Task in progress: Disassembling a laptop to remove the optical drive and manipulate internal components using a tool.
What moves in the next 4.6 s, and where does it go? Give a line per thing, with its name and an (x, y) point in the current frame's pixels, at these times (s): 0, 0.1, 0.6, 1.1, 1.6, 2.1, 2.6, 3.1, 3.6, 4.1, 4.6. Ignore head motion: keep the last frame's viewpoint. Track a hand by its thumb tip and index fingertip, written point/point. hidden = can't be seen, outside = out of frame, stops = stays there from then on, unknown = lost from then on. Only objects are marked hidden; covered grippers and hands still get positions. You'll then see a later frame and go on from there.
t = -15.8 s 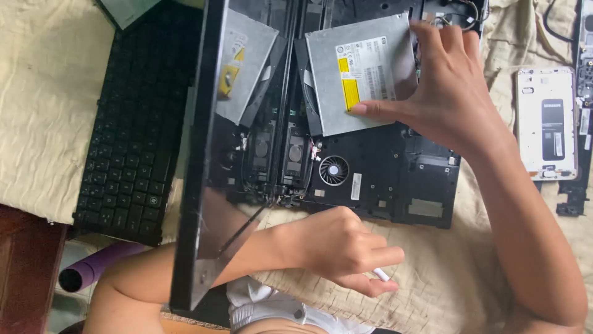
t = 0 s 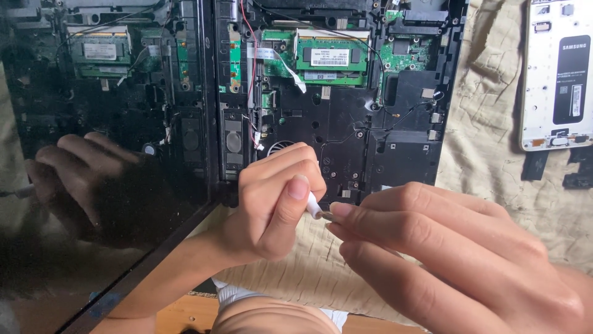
white screwdriver handle: (311, 204) (311, 204) (313, 196) (314, 187) (317, 195) (321, 200) (326, 202) (320, 196) (319, 188) stops
small metal screwdriver bit: (328, 216) (326, 215) hidden hidden hidden hidden hidden hidden hidden (335, 192) hidden
left hand: (308, 181)/(310, 208) (308, 181)/(310, 209) (307, 174)/(311, 200) (309, 169)/(314, 200) (315, 175)/(317, 209) (319, 177)/(312, 215) (324, 181)/(317, 213) (315, 174)/(314, 212) (314, 168)/(314, 199) (316, 171)/(317, 193) (318, 173)/(319, 195)
right hand: (456, 263)/(465, 252) (337, 265)/(345, 254) (329, 255)/(348, 253) (347, 247)/(360, 240) (343, 246)/(373, 250) (339, 251)/(368, 269) (340, 254)/(367, 268) (339, 245)/(371, 266) (341, 244)/(369, 251) (346, 196)/(384, 223) (351, 235)/(384, 241)

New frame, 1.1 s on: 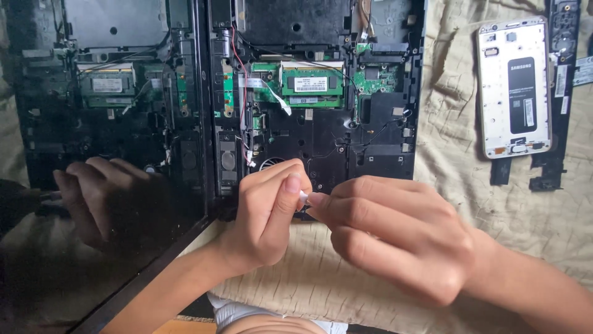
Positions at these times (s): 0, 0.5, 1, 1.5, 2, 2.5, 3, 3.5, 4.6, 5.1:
white screwdriver handle: (302, 196) (305, 203) (308, 208) (313, 209) (308, 204) (306, 197) (310, 196) (310, 199) (313, 209) (309, 200)
left hand: (296, 180)/(303, 208) (302, 185)/(306, 217) (305, 187)/(302, 222) (311, 190)/(306, 220) (302, 184)/(303, 219) (301, 179)/(303, 208) (303, 182)/(305, 202) (305, 183)/(307, 204) (311, 186)/(305, 214) (303, 181)/(308, 206)
right hand: (330, 244)/(341, 238) (327, 245)/(353, 246) (323, 248)/(349, 263) (325, 251)/(349, 262) (324, 244)/(352, 261) (326, 243)/(350, 248) (330, 203)/(364, 224) (335, 237)/(364, 239) (328, 216)/(357, 228) (323, 223)/(352, 251)

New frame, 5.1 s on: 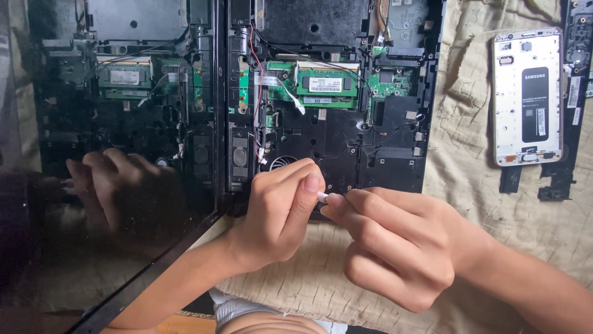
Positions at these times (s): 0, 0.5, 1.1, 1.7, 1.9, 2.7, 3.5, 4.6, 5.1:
white screwdriver handle: (321, 197) (325, 203) (328, 207) (330, 205) (331, 206) (329, 186) (343, 145) (333, 143) (330, 146)
left hand: (316, 177)/(319, 203) (321, 183)/(319, 201) (326, 184)/(320, 205) (326, 185)/(322, 200) (325, 182)/(319, 202) (324, 181)/(329, 184) (338, 147)/(358, 121) (327, 148)/(340, 129) (329, 149)/(339, 132)
right hand: (335, 219)/(364, 248) (342, 220)/(371, 233) (355, 242)/(378, 242) (356, 229)/(382, 234) (360, 230)/(379, 233) (350, 230)/(376, 234) (362, 139)/(425, 145) (361, 135)/(417, 129) (362, 137)/(418, 145)

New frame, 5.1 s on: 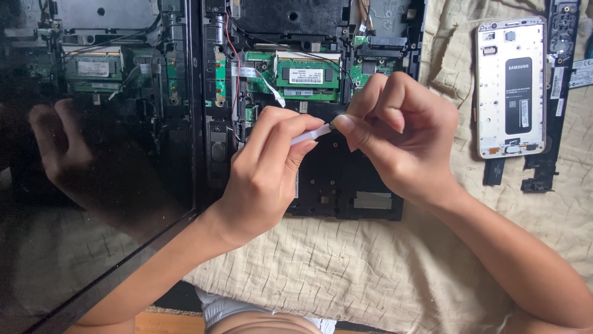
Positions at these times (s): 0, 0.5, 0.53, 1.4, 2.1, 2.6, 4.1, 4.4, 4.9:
white screwdriver handle: (309, 135) (310, 140) (310, 140) (314, 148) (316, 152) (318, 158) (325, 153) (326, 157) (320, 141)
small metal screwdriver bit: (332, 125) (334, 130) (333, 130) (336, 151) (339, 153) (341, 158) (342, 149) (343, 154) (337, 140)
left hand: (309, 138)/(317, 120) (311, 141)/(318, 126) (311, 142)/(318, 126) (307, 144)/(320, 136) (312, 148)/(321, 140) (319, 153)/(328, 148) (314, 151)/(328, 141) (319, 155)/(329, 145) (313, 143)/(323, 129)
right hand: (342, 125)/(397, 131) (344, 129)/(394, 162) (344, 129)/(393, 162) (347, 152)/(386, 182) (354, 151)/(392, 178) (351, 154)/(392, 167) (348, 154)/(365, 171) (363, 147)/(408, 158) (347, 139)/(372, 167)

